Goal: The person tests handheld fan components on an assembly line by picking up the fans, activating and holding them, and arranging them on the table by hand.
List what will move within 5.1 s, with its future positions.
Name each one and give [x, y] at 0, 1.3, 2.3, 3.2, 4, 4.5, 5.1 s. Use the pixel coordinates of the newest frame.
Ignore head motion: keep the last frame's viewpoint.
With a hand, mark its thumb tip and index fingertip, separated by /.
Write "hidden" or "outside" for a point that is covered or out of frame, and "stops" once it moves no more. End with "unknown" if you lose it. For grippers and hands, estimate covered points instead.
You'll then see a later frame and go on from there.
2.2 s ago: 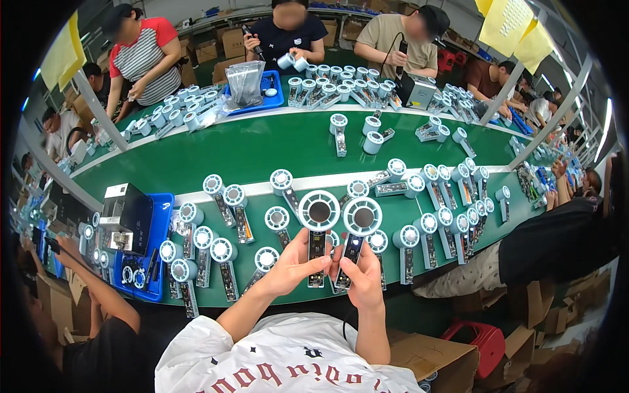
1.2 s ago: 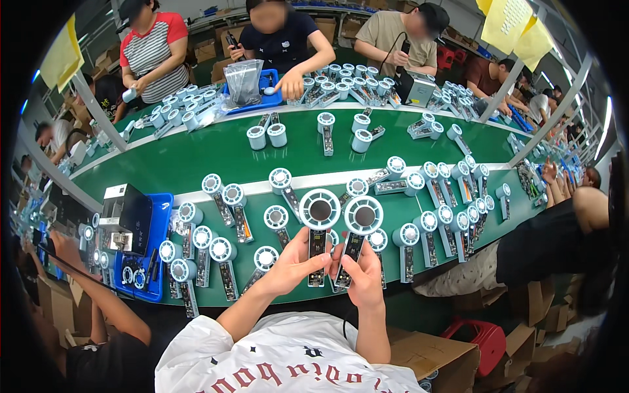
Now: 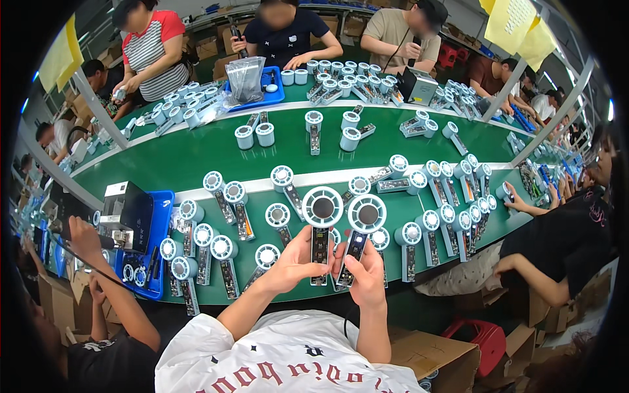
light blue handheld fan: [321, 229] [319, 225] [331, 219] [363, 219] stops
light blue handheld fan: [360, 234] hidden [384, 236] [426, 241] [396, 230] [374, 240] [373, 242]
light blue handheld fan: [313, 131] [313, 131] [313, 131] [313, 131] [306, 180] [332, 225] [333, 225]
left hand: [328, 262]/[336, 228] [328, 253]/[334, 223] [335, 243]/[331, 229] [319, 147]/[311, 147] [303, 205]/[309, 203] [333, 251]/[336, 230] [335, 254]/[335, 230]

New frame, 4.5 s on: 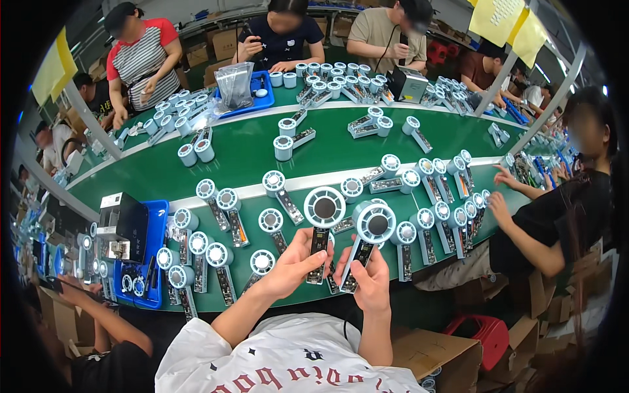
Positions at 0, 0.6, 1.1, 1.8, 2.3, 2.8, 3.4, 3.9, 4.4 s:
light blue handheld fan: [367, 242] [365, 243] [366, 243] [370, 240] [373, 239] [376, 238] [381, 237] stops
light blue handheld fan: [321, 229] [322, 231] [327, 231] [333, 226] [336, 227] [345, 223] [355, 219] [359, 224] [372, 222]

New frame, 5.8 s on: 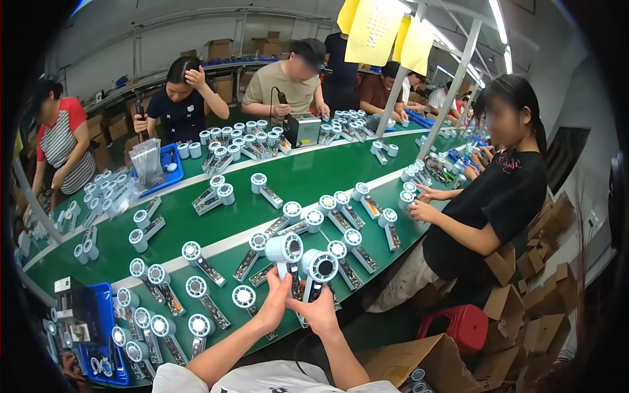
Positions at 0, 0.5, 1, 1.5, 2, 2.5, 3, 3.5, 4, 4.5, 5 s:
light blue handheld fan: [316, 278] [411, 207] [409, 209] [377, 187] hidden hidden hidden hidden hidden hidden hidden
light blue handheld fan: [286, 261] [396, 204] [397, 213] [366, 194] hidden hidden hidden hidden hidden hidden hidden
light blue handheld fan: [144, 236] [144, 236] [144, 236] [144, 236] [123, 237] [135, 221] [174, 227] [180, 196] [256, 213] [285, 237] [251, 268]
light blue handheld fan: [145, 215] [145, 215] [145, 215] [145, 215] [145, 215] [145, 215] [145, 215] [145, 215] [116, 238] [111, 206] [190, 274]
left hand: [285, 276]/[286, 266] [266, 261]/[257, 245] [185, 260]/[182, 256] [130, 247]/[130, 246] [147, 231]/[145, 227] [170, 224]/[172, 221] [210, 240]/[216, 234] [212, 214]/[215, 198] [124, 215]/[126, 227] [130, 226]/[125, 219] [210, 294]/[210, 275]
right hand: [289, 299]/[298, 282] [398, 228]/[409, 213] [404, 224]/[408, 215] [382, 196]/[384, 185] [406, 195]/[397, 194] [279, 217]/[275, 210] [218, 229]/[213, 236] [219, 203]/[214, 199] [263, 242]/[258, 225] [282, 258]/[271, 242] [262, 295]/[245, 272]

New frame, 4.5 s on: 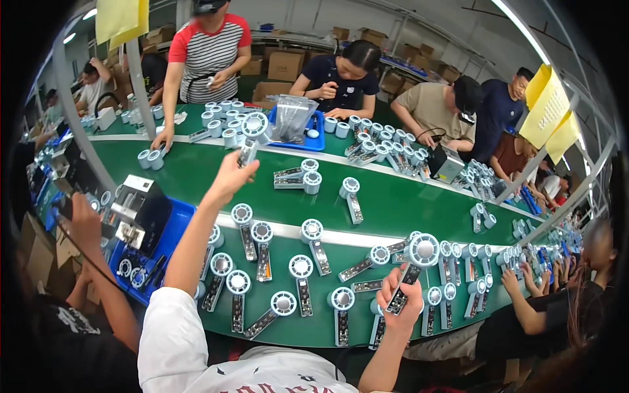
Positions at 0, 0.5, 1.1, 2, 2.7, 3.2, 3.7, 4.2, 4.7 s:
light blue handheld fan: [414, 267] [381, 282] [396, 296] [394, 293] [394, 292] [394, 293] [394, 295] [392, 296] [397, 295]
light blue handheld fan: [252, 138] [321, 255] [346, 270] [345, 268] [345, 268] [348, 269] [348, 272] [344, 272] [343, 273]
left hand: [256, 167]/[254, 158] [323, 284]/[330, 265] [351, 300]/[357, 278] [350, 297]/[355, 280] [350, 297]/[354, 279] [351, 298]/[355, 278] [350, 295]/[353, 283] stops
right hand: [403, 285]/[400, 265] [371, 310]/[366, 280] [377, 319]/[379, 289] [374, 315]/[377, 285] [375, 315]/[377, 285] [376, 316]/[378, 285] [379, 315]/[377, 288] [378, 311]/[374, 290] [383, 309]/[378, 290]

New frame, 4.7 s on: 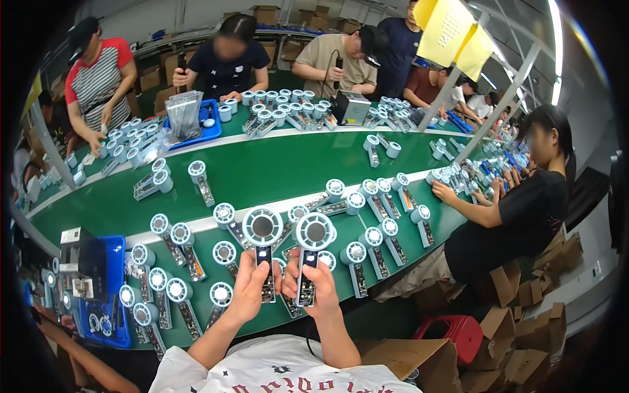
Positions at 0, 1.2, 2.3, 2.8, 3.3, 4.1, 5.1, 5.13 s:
light blue handheld fan: [312, 252] [317, 254] [445, 180] [434, 186] [450, 211] hidden hidden hidden
light blue handheld fan: [263, 247] [272, 241] [423, 178] [428, 181] [439, 207] hidden hidden hidden
light blue handheld fan: [200, 180] [200, 180] [200, 180] [222, 162] [234, 136] [203, 179] [249, 244] [251, 247]
light blue handheld fan: [371, 148] [371, 148] [371, 148] [371, 148] [371, 148] [348, 143] [287, 245] [283, 252]
left hand: [263, 264]/[267, 257] [269, 260]/[269, 246] [157, 182]/[144, 183] [165, 181]/[160, 189] [166, 179]/[167, 182] [183, 220]/[187, 211] [260, 270]/[264, 247] [260, 271]/[265, 248]
right hand: [304, 270]/[293, 252] [295, 273]/[294, 254] [429, 195]/[435, 193] [422, 196]/[427, 192] [435, 218]/[436, 220] [342, 154]/[350, 156] [315, 264]/[312, 235] [311, 266]/[308, 237]

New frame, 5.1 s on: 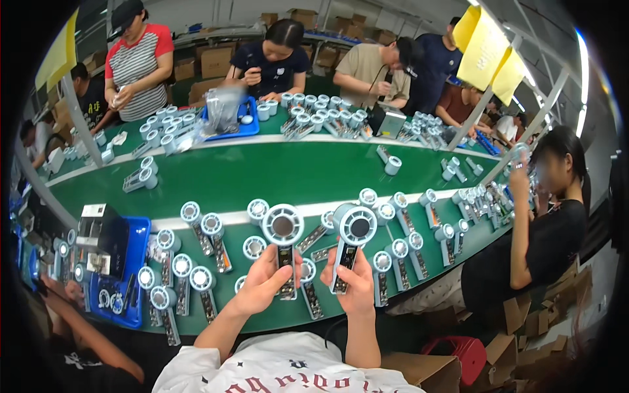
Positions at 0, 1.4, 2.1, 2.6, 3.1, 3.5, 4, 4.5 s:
light blue handheld fan: [284, 245] [295, 253] [296, 252] [295, 254] [293, 253] [298, 255] stops
light blue handheld fan: [350, 243] [338, 257] [338, 256] [335, 259] [337, 259] [338, 261] [339, 263] [350, 263]
left hand: [291, 269]/[297, 247] [302, 281]/[304, 254] [303, 280]/[306, 252] [303, 281]/[306, 251] [300, 277]/[304, 253] [301, 277]/[307, 254] [298, 273]/[304, 251] [297, 272]/[302, 251]
right hand: [340, 268]/[339, 240] [325, 279]/[327, 256] [324, 280]/[327, 256] [324, 282]/[325, 258] [327, 280]/[326, 257] [333, 277]/[329, 256] [332, 274]/[327, 256] [329, 275]/[324, 259]

